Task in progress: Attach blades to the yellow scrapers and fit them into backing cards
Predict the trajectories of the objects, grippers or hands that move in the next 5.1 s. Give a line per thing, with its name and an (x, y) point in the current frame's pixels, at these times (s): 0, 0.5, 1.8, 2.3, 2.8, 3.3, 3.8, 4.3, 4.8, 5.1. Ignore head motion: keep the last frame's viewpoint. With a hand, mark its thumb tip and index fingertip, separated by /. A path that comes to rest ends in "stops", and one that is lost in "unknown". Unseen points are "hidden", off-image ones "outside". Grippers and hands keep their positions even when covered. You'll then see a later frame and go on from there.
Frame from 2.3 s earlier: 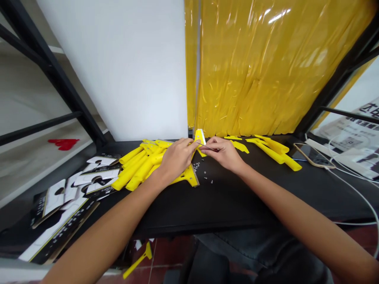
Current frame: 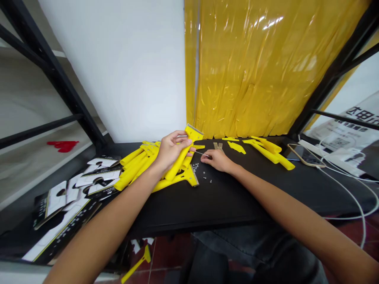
yellow scraper with blade: (183, 153) (188, 158) (192, 164) (188, 160) (188, 161) (189, 162) (187, 162) (184, 160) stops
small screwdriver: (203, 155) (224, 132) (214, 134) (204, 143) (204, 143) (205, 143) (204, 142) (208, 139) stops
left hand: (194, 141)/(188, 136) (197, 146)/(193, 140) (202, 151)/(196, 145) (195, 147)/(190, 142) (196, 146)/(189, 142) (197, 147)/(190, 143) (197, 146)/(190, 143) (194, 143)/(188, 139) stops
right hand: (201, 161)/(201, 162) (215, 137)/(214, 138) (211, 139)/(206, 137) (209, 147)/(201, 142) (209, 148)/(201, 143) (210, 148)/(202, 144) (211, 146)/(203, 141) (213, 141)/(208, 135) (212, 142)/(210, 141) (212, 140)/(212, 140)

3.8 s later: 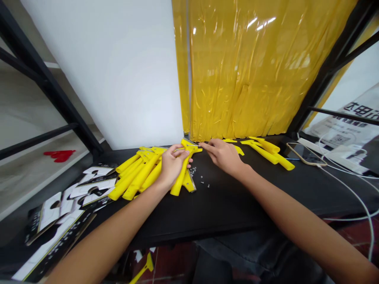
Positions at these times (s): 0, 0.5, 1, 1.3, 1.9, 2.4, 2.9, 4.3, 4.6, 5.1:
yellow scraper with blade: (183, 167) (179, 165) (177, 161) (178, 163) (177, 160) (177, 160) (177, 161) (187, 148) (190, 150) (192, 150)
left hand: (192, 151)/(185, 148) (189, 148)/(183, 144) (186, 145)/(181, 143) (188, 147)/(183, 145) (186, 144)/(181, 142) (186, 145)/(181, 142) (188, 146)/(183, 144) (192, 151)/(195, 149) (192, 155)/(199, 151) (191, 155)/(199, 152)
right hand: (206, 150)/(199, 145) (207, 145)/(202, 139) (206, 146)/(205, 145) (206, 145)/(207, 144) (206, 145)/(206, 144) (206, 146)/(206, 148) (208, 143)/(208, 149) (205, 149)/(199, 150) (205, 150)/(198, 151) (205, 152)/(199, 154)

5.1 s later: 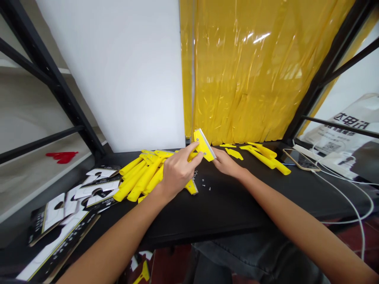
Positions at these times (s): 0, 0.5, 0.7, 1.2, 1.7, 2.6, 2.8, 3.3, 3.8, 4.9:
yellow scraper with blade: (196, 153) (184, 150) (168, 146) (138, 166) (133, 176) (131, 180) stops
small screwdriver: hidden (204, 148) (231, 140) hidden hidden (213, 148) (222, 154) (220, 157) (224, 160) (211, 154)
yellow scraper handle: (262, 159) (262, 159) (262, 159) (262, 159) (259, 157) (195, 160) (190, 163) (192, 166) (191, 167) (189, 174)
metal scraper blade: hidden hidden (222, 162) (222, 162) (222, 162) (222, 162) (222, 162) (223, 162) hidden (202, 154)
left hand: (195, 158)/(203, 155) (185, 154)/(192, 145) (170, 152)/(178, 142) (159, 158)/(162, 152) (165, 150)/(166, 148) (196, 143)/(197, 153) (193, 145)/(193, 154) (198, 151)/(198, 159) (199, 152)/(198, 160) (207, 154)/(198, 167)
right hand: (207, 156)/(201, 157) (208, 153)/(204, 154) (229, 140)/(229, 142) (254, 145)/(256, 146) (253, 157)/(259, 151) (206, 151)/(206, 162) (218, 157)/(224, 160) (223, 163)/(226, 160) (228, 160)/(230, 157) (205, 158)/(204, 159)

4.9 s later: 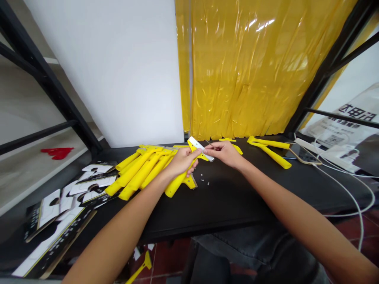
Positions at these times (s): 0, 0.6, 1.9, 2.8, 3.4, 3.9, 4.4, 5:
small screwdriver: (210, 148) (211, 146) (210, 148) (227, 140) (231, 145) (228, 146) (225, 139) (208, 147)
yellow blade clamp plate: (236, 148) (236, 148) (236, 148) (229, 147) (227, 147) (224, 150) (219, 142) (202, 152)
left hand: (206, 149)/(196, 162) (205, 150)/(196, 163) (204, 151)/(194, 169) (199, 147)/(192, 160) (202, 151)/(192, 163) (203, 154)/(193, 166) (203, 155)/(195, 166) (198, 155)/(195, 163)
right hand: (204, 153)/(203, 154) (205, 152)/(203, 156) (204, 155)/(203, 159) (226, 143)/(225, 143) (229, 151)/(231, 151) (228, 154)/(230, 154) (220, 145)/(223, 146) (203, 154)/(205, 155)

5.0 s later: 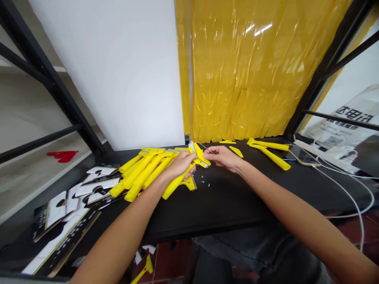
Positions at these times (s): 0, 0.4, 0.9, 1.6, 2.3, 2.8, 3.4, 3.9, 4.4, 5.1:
small screwdriver: (207, 149) (204, 150) (207, 153) (213, 140) (206, 148) stops
yellow blade clamp plate: (201, 154) (197, 154) (200, 153) (207, 141) (200, 151) stops
right hand: (203, 156)/(204, 157) (199, 157)/(203, 158) (200, 156)/(204, 157) (208, 144)/(209, 145) (201, 152)/(204, 154) stops

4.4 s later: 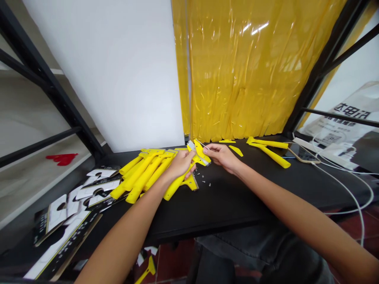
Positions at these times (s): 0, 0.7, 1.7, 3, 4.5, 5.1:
left hand: (198, 151)/(193, 163) (202, 152)/(194, 167) (196, 152)/(196, 165) (197, 150)/(195, 160) (196, 155)/(200, 159) (202, 162)/(198, 164)
right hand: (203, 151)/(203, 152) (203, 152)/(203, 153) (201, 153)/(200, 154) (201, 159)/(204, 150) (198, 155)/(200, 154) (197, 158)/(202, 156)

